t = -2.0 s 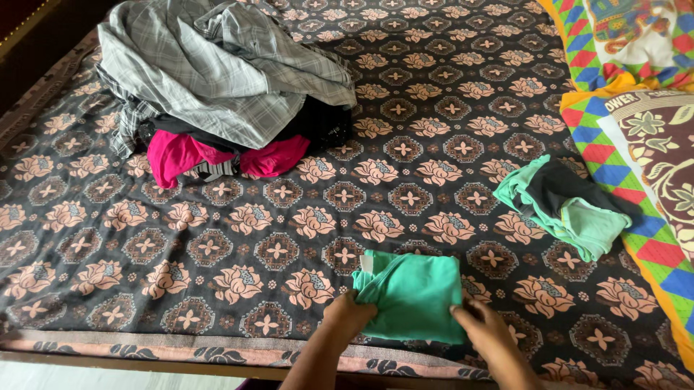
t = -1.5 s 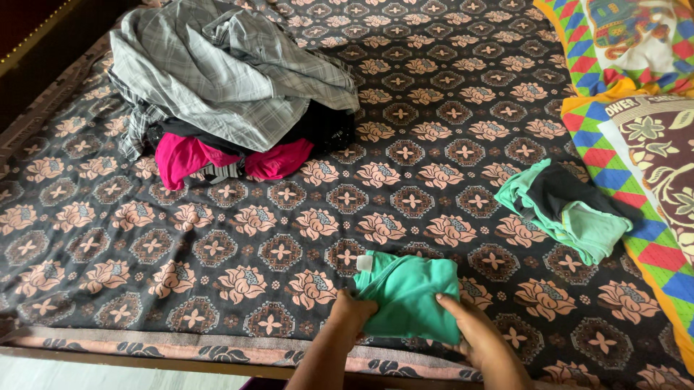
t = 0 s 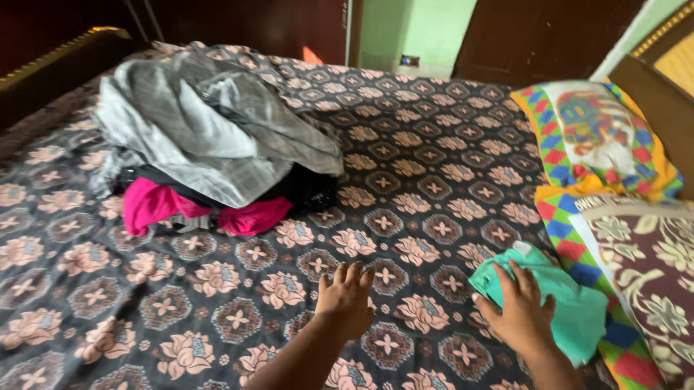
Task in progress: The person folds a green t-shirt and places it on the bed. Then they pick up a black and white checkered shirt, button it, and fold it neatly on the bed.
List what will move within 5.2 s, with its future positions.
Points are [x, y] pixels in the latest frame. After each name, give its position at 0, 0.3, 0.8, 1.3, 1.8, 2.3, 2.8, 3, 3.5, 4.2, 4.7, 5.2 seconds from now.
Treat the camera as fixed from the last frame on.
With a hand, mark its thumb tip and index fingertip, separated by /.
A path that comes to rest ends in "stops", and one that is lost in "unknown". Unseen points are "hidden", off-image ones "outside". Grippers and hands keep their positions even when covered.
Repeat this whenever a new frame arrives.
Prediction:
green t-shirt: [553, 303] [524, 276] stops
black and white checkered shirt: [211, 128] [211, 128] [211, 128] [217, 179] [224, 224] [281, 331] [220, 278] [237, 317] [205, 343] [185, 339] [306, 266] [277, 379]
left hand: [367, 307]/[369, 264] [248, 250]/[247, 206] [171, 236]/[150, 200] [156, 205]/[156, 201] [231, 379]/[250, 354] [85, 326]/[136, 306] [8, 303]/[56, 287] outside outside unknown
right hand: [477, 301]/[497, 266] [350, 244]/[357, 209] [246, 194]/[237, 176] [250, 275]/[240, 273] [275, 286]/[280, 279] [325, 304]/[314, 298] outside/[220, 299] [179, 363]/[203, 332] outside [170, 340]/[164, 300] unknown

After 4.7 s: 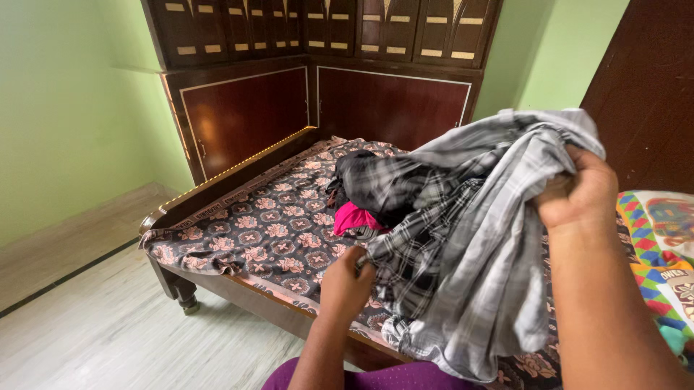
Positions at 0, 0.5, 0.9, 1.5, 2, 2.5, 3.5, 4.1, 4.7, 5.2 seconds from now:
black and white checkered shirt: [477, 238] [472, 274] [401, 251] [452, 269] [394, 263] [425, 275] [412, 229] [440, 190] [640, 181] [419, 301]
left hand: [368, 267]/[364, 255] [443, 246]/[397, 208] [336, 165]/[375, 154] [450, 266]/[420, 177] [365, 164]/[381, 163] [455, 239]/[409, 167] [381, 137]/[369, 109] [352, 56]/[344, 38] outside [284, 278]/[258, 270]
right hand: [563, 145]/[554, 129] [469, 163]/[453, 135] [440, 277]/[433, 245] [508, 140]/[498, 133] [438, 248]/[435, 189] [432, 188]/[437, 173] [490, 158]/[483, 157] [582, 110]/[580, 108] outside [396, 278]/[390, 277]

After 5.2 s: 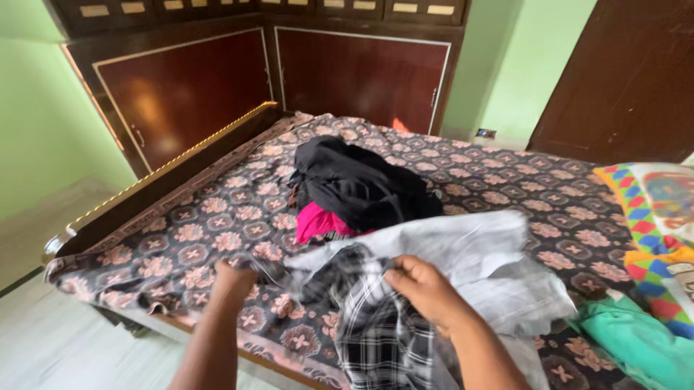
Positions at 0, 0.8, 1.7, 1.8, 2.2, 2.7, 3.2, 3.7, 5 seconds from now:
black and white checkered shirt: [418, 298] [415, 305] [457, 327] [452, 322] [463, 312] [448, 306] [458, 304] [445, 305] [451, 298]
left hand: [257, 268]/[225, 260] [272, 233]/[276, 239] [313, 305]/[315, 304] [312, 297]/[314, 294] [325, 310]/[316, 318] [365, 321]/[367, 307] [354, 324]/[354, 317] [329, 275]/[327, 260] [302, 292]/[294, 282]
right hand: [388, 277]/[381, 273] [445, 298]/[438, 279] [656, 344]/[668, 333] unknown

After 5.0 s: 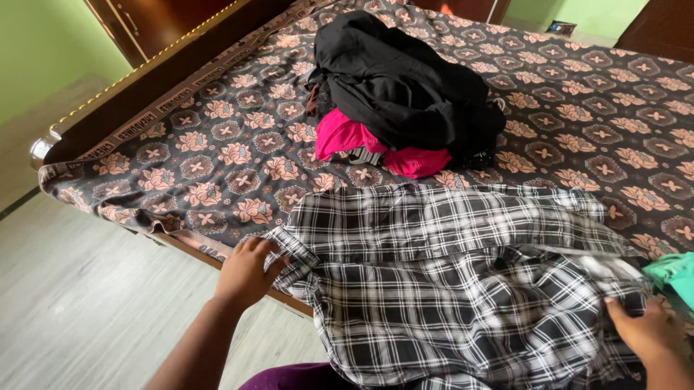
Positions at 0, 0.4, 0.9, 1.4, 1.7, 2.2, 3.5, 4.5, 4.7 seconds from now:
black and white checkered shirt: [461, 276] [453, 280] [475, 280] [445, 265] [435, 250] [427, 241] [416, 244] stops
left hand: [283, 264]/[274, 250] [293, 258]/[270, 244] [322, 267]/[326, 252] [330, 262]/[326, 248] [319, 241]/[319, 231] [319, 230]/[314, 221] [321, 228]/[321, 219] [341, 237]/[340, 239] [344, 238]/[345, 236]
right hand: [605, 292]/[651, 294] [582, 293]/[643, 311] [608, 261]/[626, 257] [366, 276]/[366, 271] [358, 272]/[373, 253] [379, 263]/[395, 249] [368, 299]/[363, 289] [371, 267]/[367, 258] [369, 265]/[365, 257]

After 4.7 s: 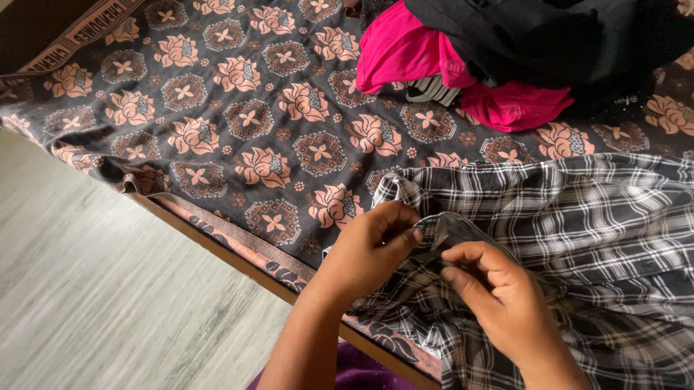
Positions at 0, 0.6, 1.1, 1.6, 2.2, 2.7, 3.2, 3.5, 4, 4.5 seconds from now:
left hand: [421, 237]/[419, 229] [427, 254]/[426, 237] [425, 248]/[425, 229] [432, 255]/[430, 241] [437, 250]/[436, 240] [434, 252]/[436, 248] [449, 262]/[446, 242] [452, 260]/[451, 236] [450, 252]/[448, 242] [443, 250]/[442, 246]
right hand: [450, 275]/[445, 260] [451, 259]/[455, 250] [436, 277]/[442, 263] [448, 271]/[448, 269] [455, 258]/[453, 253] [454, 258]/[445, 252] [465, 253]/[459, 246] [473, 254]/[470, 247] [464, 254]/[459, 240] [458, 253]/[461, 244]

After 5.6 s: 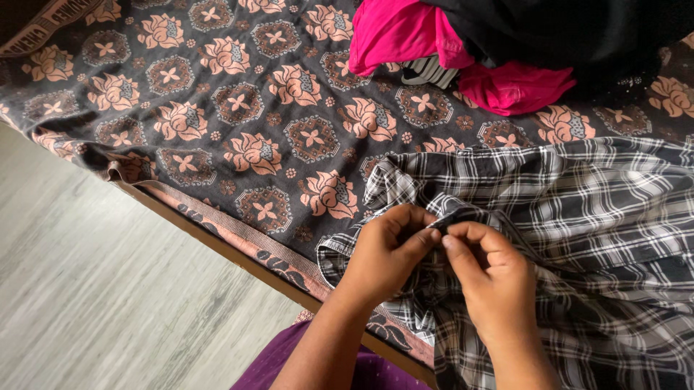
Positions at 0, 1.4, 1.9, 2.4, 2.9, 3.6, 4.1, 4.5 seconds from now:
black and white checkered shirt: [547, 258] [551, 259] [551, 261] [552, 262] [551, 262] [558, 259] [568, 259] [550, 259]
left hand: [440, 235]/[435, 226] [435, 246]/[435, 242] [440, 256]/[443, 247] [452, 253]/[452, 234] [452, 249]/[454, 237] [458, 252]/[462, 234] [462, 253]/[460, 238] [416, 242]/[426, 221]
right hand: [451, 241]/[448, 234] [449, 247]/[447, 238] [454, 252]/[447, 238] [468, 243]/[474, 236] [471, 249]/[474, 248] [472, 247]/[478, 242] [479, 247]/[484, 250] [456, 251]/[475, 223]

